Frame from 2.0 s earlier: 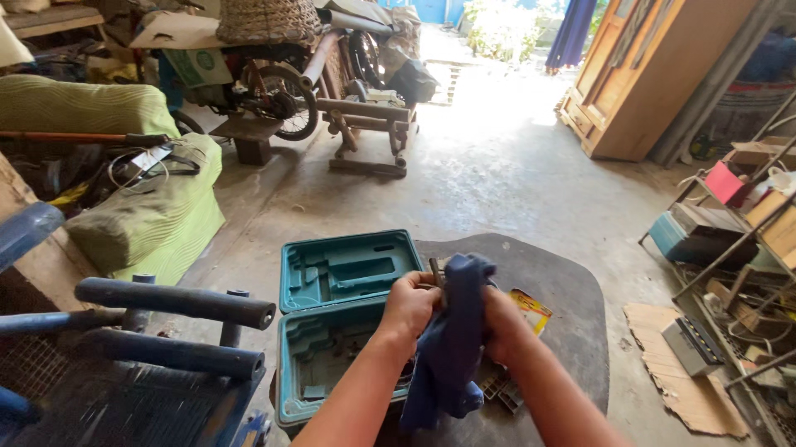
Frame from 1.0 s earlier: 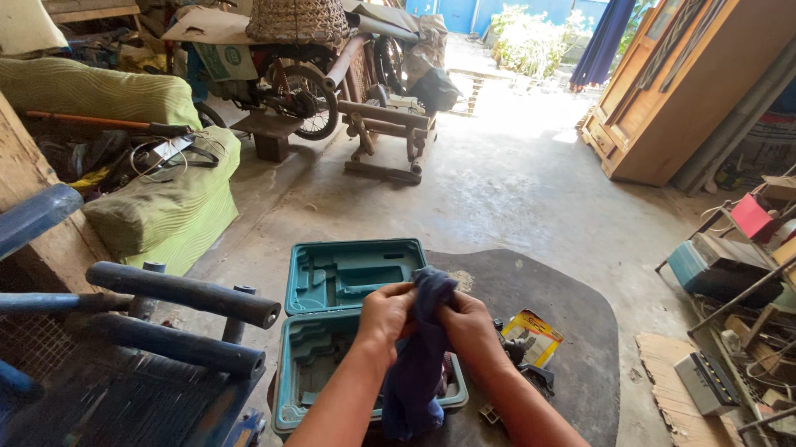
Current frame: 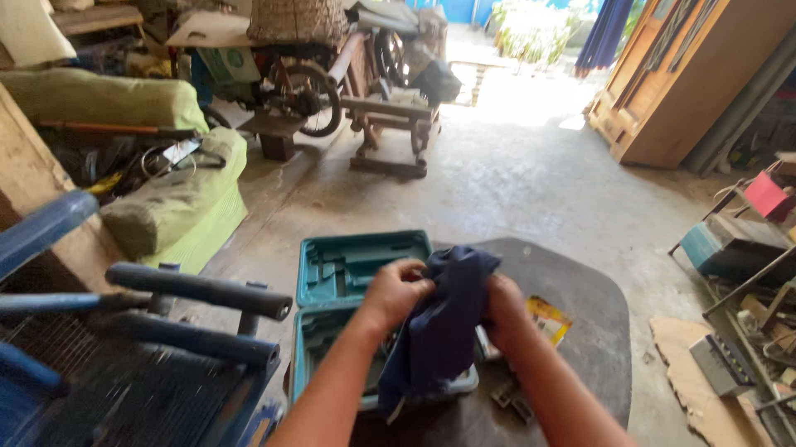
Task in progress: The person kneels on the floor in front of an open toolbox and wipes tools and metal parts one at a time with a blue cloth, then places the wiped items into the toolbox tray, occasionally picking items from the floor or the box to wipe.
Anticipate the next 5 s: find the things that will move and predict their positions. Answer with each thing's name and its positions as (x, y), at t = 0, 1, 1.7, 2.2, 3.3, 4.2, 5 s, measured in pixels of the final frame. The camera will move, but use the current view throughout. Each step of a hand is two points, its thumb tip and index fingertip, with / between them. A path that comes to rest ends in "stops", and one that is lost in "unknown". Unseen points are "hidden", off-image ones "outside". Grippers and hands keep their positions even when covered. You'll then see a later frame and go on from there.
blue cloth: (439, 325) (464, 368) (439, 355) (436, 356) (437, 327) (418, 328) (409, 329)
small metal bar: (418, 274) (385, 326) hidden hidden hidden hidden hidden
small metal latch with wire loop: hidden hidden hidden (402, 311) (421, 282) hidden (398, 273)
left hand: (434, 281)/(428, 264) (385, 326)/(387, 325) (409, 327)/(409, 330) (393, 319)/(402, 317) (438, 289)/(439, 280) (418, 282)/(420, 273) (410, 284)/(414, 264)
right hand: (480, 265)/(463, 270) (501, 311)/(484, 318) (464, 309)/(451, 321) (461, 309)/(448, 323) (453, 268)/(448, 268) (427, 267)/(422, 270) (420, 272)/(414, 276)

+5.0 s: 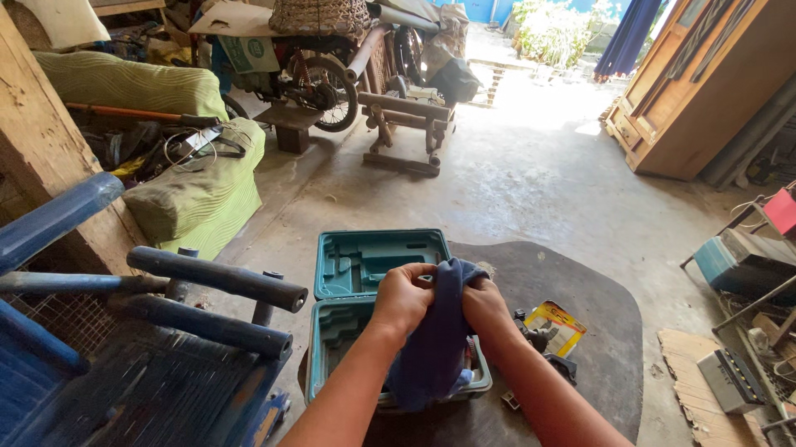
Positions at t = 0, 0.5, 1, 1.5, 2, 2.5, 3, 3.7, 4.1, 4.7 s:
blue cloth: (435, 335) (435, 337) (435, 342) (442, 349) (453, 332) (447, 345) (457, 337) (462, 338) (468, 340) (459, 368)
small metal latch with wire loop: (427, 281) (418, 268) (416, 262) (421, 249) (428, 248) (451, 262) (454, 261) (461, 259) (456, 256) (447, 286)
left hand: (439, 292)/(442, 272) (420, 269)/(427, 267) (420, 263)/(424, 260) (415, 240)/(421, 242) (421, 238)/(425, 239) (451, 258)/(447, 260) (464, 263)/(459, 264) (462, 260)/(461, 263) (447, 246)/(450, 248) (456, 291)/(439, 278)
right hand: (449, 281)/(441, 284) (443, 296)/(433, 290) (445, 296)/(435, 289) (477, 276)/(467, 282) (487, 277)/(480, 275) (471, 284)/(464, 286) (480, 275)/(470, 279) (485, 284)/(483, 284) (510, 281)/(505, 283) (482, 323)/(474, 324)

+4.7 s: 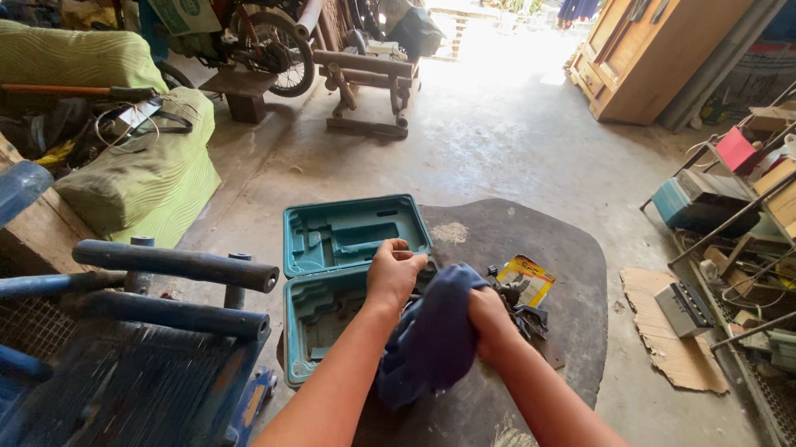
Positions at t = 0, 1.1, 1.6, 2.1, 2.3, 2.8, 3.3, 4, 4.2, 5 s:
blue cloth: (432, 333) (458, 361) (433, 355) (407, 346) (401, 349) (399, 361) (433, 374) (416, 330) (414, 319) (416, 314)
flat metal bracket with hole: hidden hidden (332, 301) (332, 301) (332, 301) (332, 301) (332, 301) (332, 301) (332, 301) (385, 257)
left hand: (423, 257)/(405, 245) (367, 274)/(369, 275) (321, 294)/(324, 296) (308, 327)/(310, 322) (318, 335)/(323, 331) (312, 332)/(319, 324) (337, 325)/(342, 312) (338, 330)/(326, 320) (344, 331)/(326, 325) (378, 267)/(374, 262)
right hand: (452, 286)/(444, 288) (510, 298)/(501, 303) (475, 317)/(463, 327) (421, 313)/(417, 324) (402, 327)/(404, 332) (415, 351)/(419, 351) (445, 363)/(452, 364) (433, 295)/(432, 293) (431, 274)/(431, 276) (433, 269)/(429, 266)

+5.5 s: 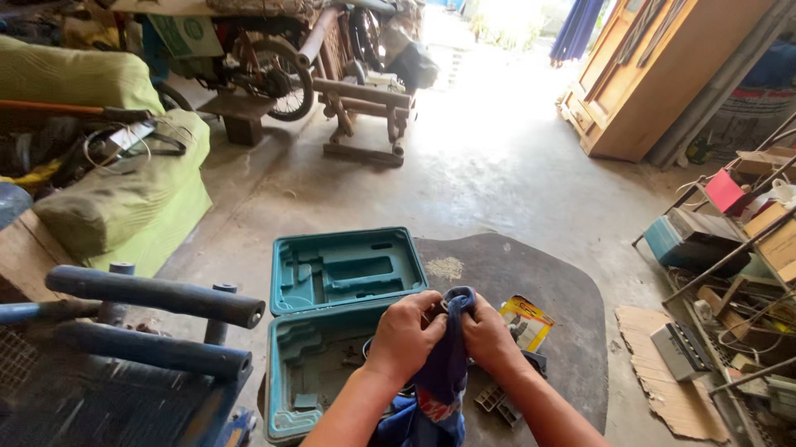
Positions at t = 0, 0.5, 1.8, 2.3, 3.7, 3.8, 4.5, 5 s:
blue cloth: (439, 372) (435, 382) (444, 386) (448, 384) (453, 393) (454, 398) (461, 393) (470, 391)
flat metal bracket with hole: (440, 305) (444, 305) (438, 295) (450, 300) (447, 325) (448, 325) (455, 320) (460, 317)
left hand: (444, 315)/(441, 300) (447, 313)/(449, 296) (452, 296)/(446, 292) (443, 297)/(453, 304) (458, 333)/(452, 317) (455, 330)/(451, 321) (458, 341)/(462, 323) (468, 325)/(464, 311)
right hand: (456, 307)/(450, 304) (462, 303)/(450, 298) (468, 304)/(458, 300) (490, 293)/(476, 310) (473, 317)/(470, 314) (473, 316)/(474, 317) (487, 313)/(471, 322) (502, 308)/(486, 305)

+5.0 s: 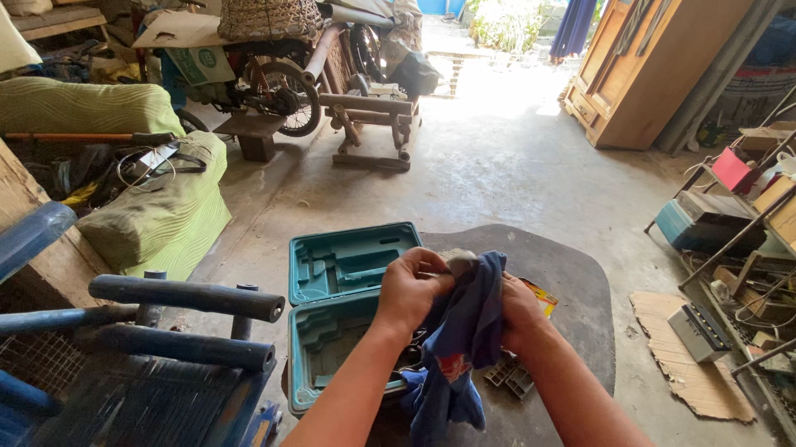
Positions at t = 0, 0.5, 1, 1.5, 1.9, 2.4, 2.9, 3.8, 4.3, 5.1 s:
blue cloth: (459, 344) (459, 342) (459, 342) (446, 358) (435, 350) (427, 356) (427, 366) (425, 360) (425, 359) (427, 371)
flat metal bracket with hole: (442, 273) (445, 240) (450, 241) (473, 250) (434, 247) (429, 248) (440, 258) (420, 250) (427, 257) (427, 269)
thin metal rod: hidden hidden hidden hidden (476, 272) (467, 250) (468, 257) (451, 252) (454, 256) (460, 262)
left hand: (451, 282)/(447, 270) (431, 249)/(429, 246) (444, 252)/(435, 244) (457, 255)/(455, 245) (425, 258)/(417, 250) (423, 260)/(415, 249) (440, 277)/(433, 257) (407, 258)/(407, 251) (428, 272)/(421, 249) (434, 280)/(436, 261)
right hand: (483, 269)/(470, 268) (486, 275)/(481, 271) (486, 279)/(478, 271) (449, 289)/(439, 283) (470, 273)/(451, 262) (469, 260)/(467, 249) (462, 259)/(466, 264) (466, 266)/(462, 258) (466, 267)/(461, 259) (439, 265)/(439, 255)

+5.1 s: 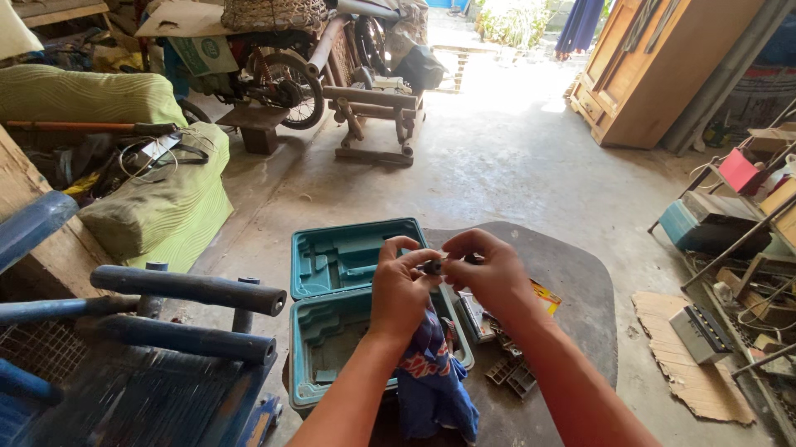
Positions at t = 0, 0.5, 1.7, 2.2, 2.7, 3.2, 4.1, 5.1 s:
blue cloth: (430, 369) (422, 365) (434, 362) (434, 351) (428, 344) (432, 344) (437, 344) (444, 343)
flat metal bracket with hole: (432, 266) (419, 262) (413, 254) (408, 243) (407, 232) (408, 234) (441, 245) (439, 229)
thin metal rod: (465, 260) (461, 254) (472, 253) (471, 276) (474, 265) (477, 253) (463, 229) (474, 221)
left hand: (439, 277)/(441, 258) (419, 273)/(413, 252) (401, 252)/(409, 260) (398, 243)/(409, 251) (396, 233)/(407, 240) (399, 235)/(408, 241) (434, 246)/(439, 256) (421, 234)/(434, 242)
right hand: (444, 263)/(445, 252) (485, 242)/(482, 236) (507, 252)/(496, 239) (504, 268)/(489, 258) (448, 302)/(443, 300) (473, 267)/(470, 271) (450, 245)/(448, 237) (470, 236)/(464, 231)

